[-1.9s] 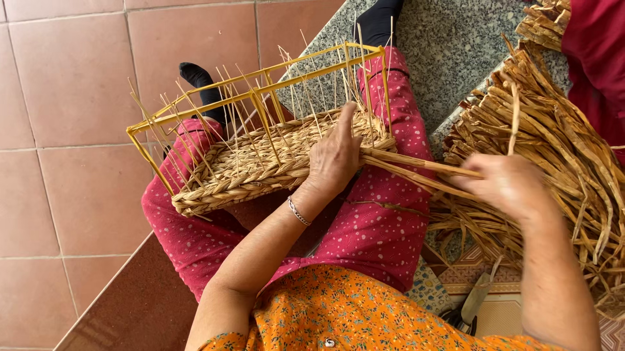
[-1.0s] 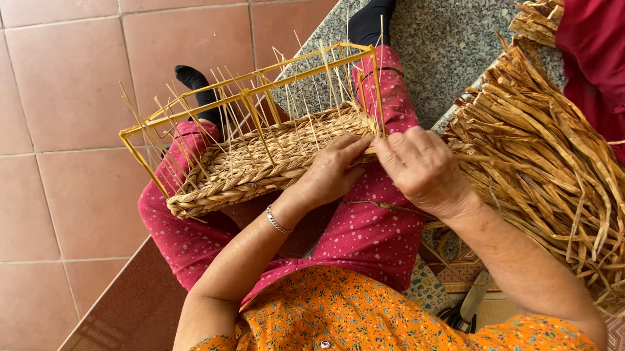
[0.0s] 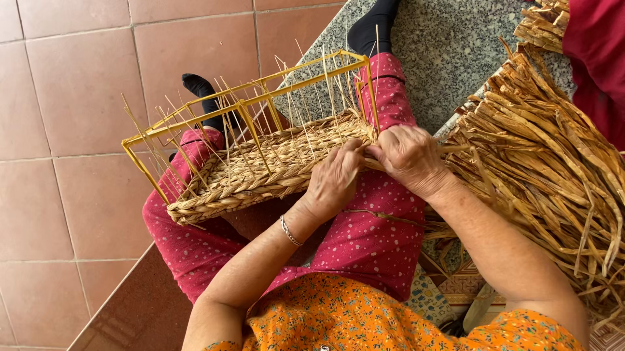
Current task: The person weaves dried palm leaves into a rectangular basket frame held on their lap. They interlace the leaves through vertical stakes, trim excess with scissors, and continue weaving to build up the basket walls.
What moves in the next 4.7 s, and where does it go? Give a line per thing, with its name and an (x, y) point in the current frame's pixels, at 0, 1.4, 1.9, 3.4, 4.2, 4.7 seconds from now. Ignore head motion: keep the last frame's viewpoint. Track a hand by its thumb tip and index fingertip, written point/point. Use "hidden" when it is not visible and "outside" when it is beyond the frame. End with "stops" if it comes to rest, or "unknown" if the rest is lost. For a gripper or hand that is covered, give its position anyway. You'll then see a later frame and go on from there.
woven basket with yellow frame: (264, 151) (264, 145) (262, 144) (270, 138) (282, 128) (283, 123)
knife with wooden handle: (478, 308) (478, 308) (478, 308) (478, 308) (466, 310) (492, 336)
dried palm leaf strand: (376, 164) (369, 60) (349, 57) (425, 117) stops
left hand: (354, 161)/(355, 158) (362, 135)/(354, 117) (375, 140)/(373, 140) (255, 196)/(258, 191) (252, 187)/(258, 183) (255, 177)/(261, 173)
right hand: (367, 148)/(388, 144) (397, 135)/(395, 132) (379, 111)/(375, 101) (537, 195)/(545, 182) (458, 302)/(482, 298) (497, 322)/(516, 319)

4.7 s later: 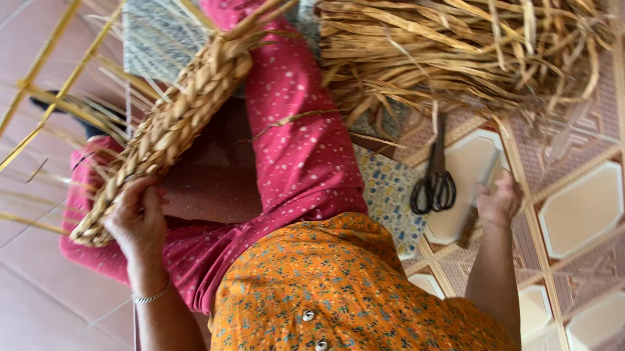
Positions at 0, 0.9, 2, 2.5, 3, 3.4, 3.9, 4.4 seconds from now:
woven basket with yellow frame: (142, 117) (128, 147) (133, 143) (134, 143) (152, 136) (141, 137) (137, 145) (137, 151)
large black-handled scissors: (436, 174) (342, 175) (242, 176) (225, 181) (235, 153) (182, 179) (188, 185) (165, 202)
left hand: (151, 186)/(154, 179) (129, 214)/(109, 215) (142, 210)/(116, 210) (142, 211)/(118, 210) (162, 186)/(160, 176) (131, 182)/(134, 184) (93, 186)/(92, 184) (151, 244)/(148, 254)
right hand: (478, 185)/(492, 173) (351, 188)/(343, 159) (276, 189)/(247, 167) (256, 191)/(230, 165) (269, 166)/(236, 130) (219, 183)/(183, 161) (221, 187)/(191, 163) (206, 204)/(174, 178)

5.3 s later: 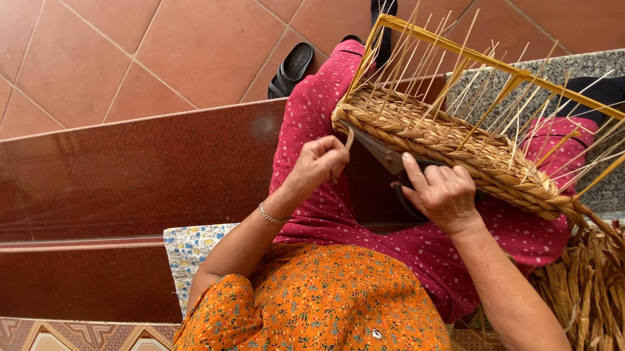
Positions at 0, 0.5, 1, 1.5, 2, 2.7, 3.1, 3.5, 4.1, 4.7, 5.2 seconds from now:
woven basket with yellow frame: (469, 132) (486, 133) (483, 137) (463, 135) (432, 126) (589, 140) (518, 164) (515, 161) (513, 163) (529, 165) (524, 163)
large black-handled scissors: (395, 164) (510, 209) (579, 305) outside outside outside stops
dried palm leaf strand: (601, 224) (601, 224) (601, 224) (601, 224) (601, 224) (601, 224) (601, 224) (475, 235) (426, 171) hidden hidden
left hand: (344, 156)/(342, 163) (363, 164)/(351, 164) (344, 124)/(333, 128) (579, 216)/(597, 205) (567, 199)/(541, 195) (495, 133)/(469, 143) (421, 150)/(413, 147) (384, 168)/(418, 142) (423, 188)/(435, 174) (440, 167)/(431, 151) (444, 189)/(448, 177)
right hand: (400, 184)/(407, 154) (485, 230)/(530, 212) (552, 296)/(586, 303) outside outside (567, 341)/(569, 339) (506, 241)/(519, 232) (448, 205)/(455, 192) (436, 198)/(445, 175) (434, 204)/(434, 195) (451, 187)/(474, 186)

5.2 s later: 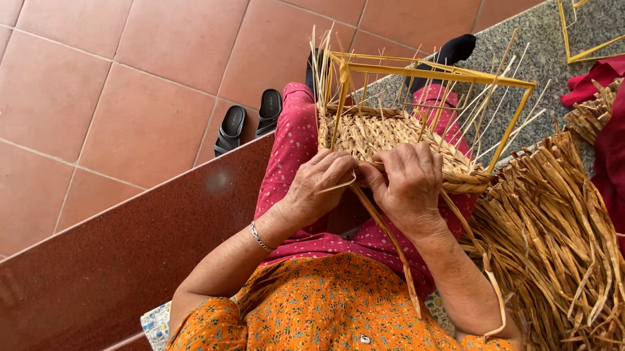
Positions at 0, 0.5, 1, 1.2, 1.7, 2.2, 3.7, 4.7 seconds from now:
woven basket with yellow frame: (410, 132) (419, 130) (411, 132) (407, 135) (403, 135) (406, 137) (396, 134) (397, 139)
dried palm leaf strand: hidden hidden hidden hidden hidden (478, 205) (408, 184) (472, 189)
left hand: (355, 174)/(352, 163) (346, 159)/(346, 159) (344, 165)/(342, 153) (339, 168)/(339, 161) (334, 168)/(331, 162) (339, 169)/(337, 162) (336, 172)/(339, 156) (352, 190)/(353, 184)
right hand: (360, 171)/(380, 163) (383, 189)/(392, 184) (451, 289)/(448, 292) (573, 254)/(555, 263) (491, 208)/(490, 210) (484, 208)/(484, 208) (374, 218)/(379, 206) (386, 182)/(398, 181)

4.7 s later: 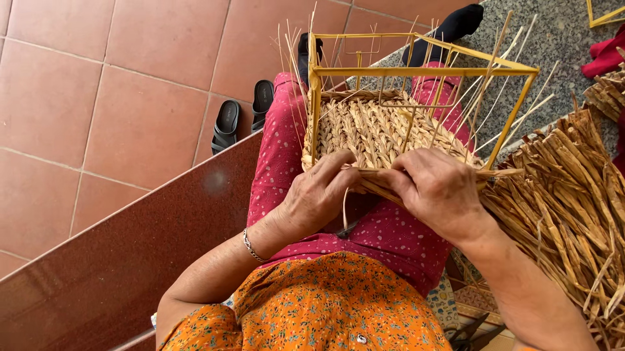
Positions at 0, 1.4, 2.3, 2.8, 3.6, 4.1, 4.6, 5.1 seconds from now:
dried palm leaf strand: (478, 175) (472, 181) (408, 211) (396, 182) (405, 190) hidden hidden hidden
left hand: (351, 181)/(351, 174) (360, 187)/(379, 155) (366, 198)/(375, 178) (371, 155)/(366, 153) (381, 179)/(382, 166) (372, 170)/(376, 156) (400, 162)/(379, 150) (383, 167)/(370, 167)
right hand: (387, 171)/(400, 169) (413, 182)/(417, 171) (389, 172)/(405, 170) (390, 195)/(401, 176) (417, 171)/(413, 165) (400, 173)/(398, 140) (416, 175)/(430, 182) (422, 214)/(428, 216)

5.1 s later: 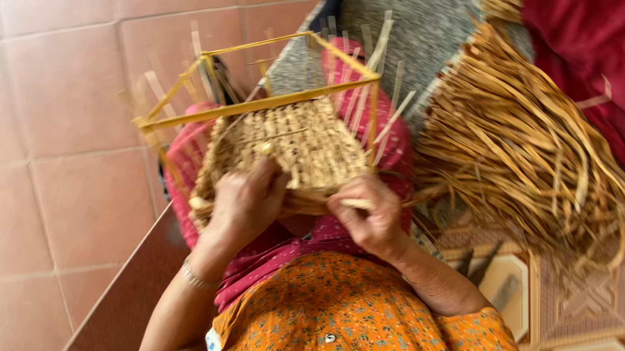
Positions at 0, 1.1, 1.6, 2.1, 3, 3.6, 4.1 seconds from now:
woven basket with yellow frame: (278, 141) (269, 142) (263, 143) (272, 139) (262, 148) (268, 146) (278, 144)
dried palm leaf strand: hidden (389, 163) (405, 207) (416, 198) (430, 159) (324, 200) (343, 199)
left hand: (286, 175)/(274, 179) (281, 220)/(288, 195) (279, 225)/(278, 203) (292, 189)/(295, 178) (322, 210)/(305, 201) (297, 216)/(298, 205) (313, 172)/(307, 161)
right hand: (335, 204)/(342, 204) (400, 163)/(404, 162) (298, 191)/(308, 187) (322, 201)/(322, 190) (317, 186)/(317, 174) (315, 185)/(338, 177) (353, 192)/(358, 189)

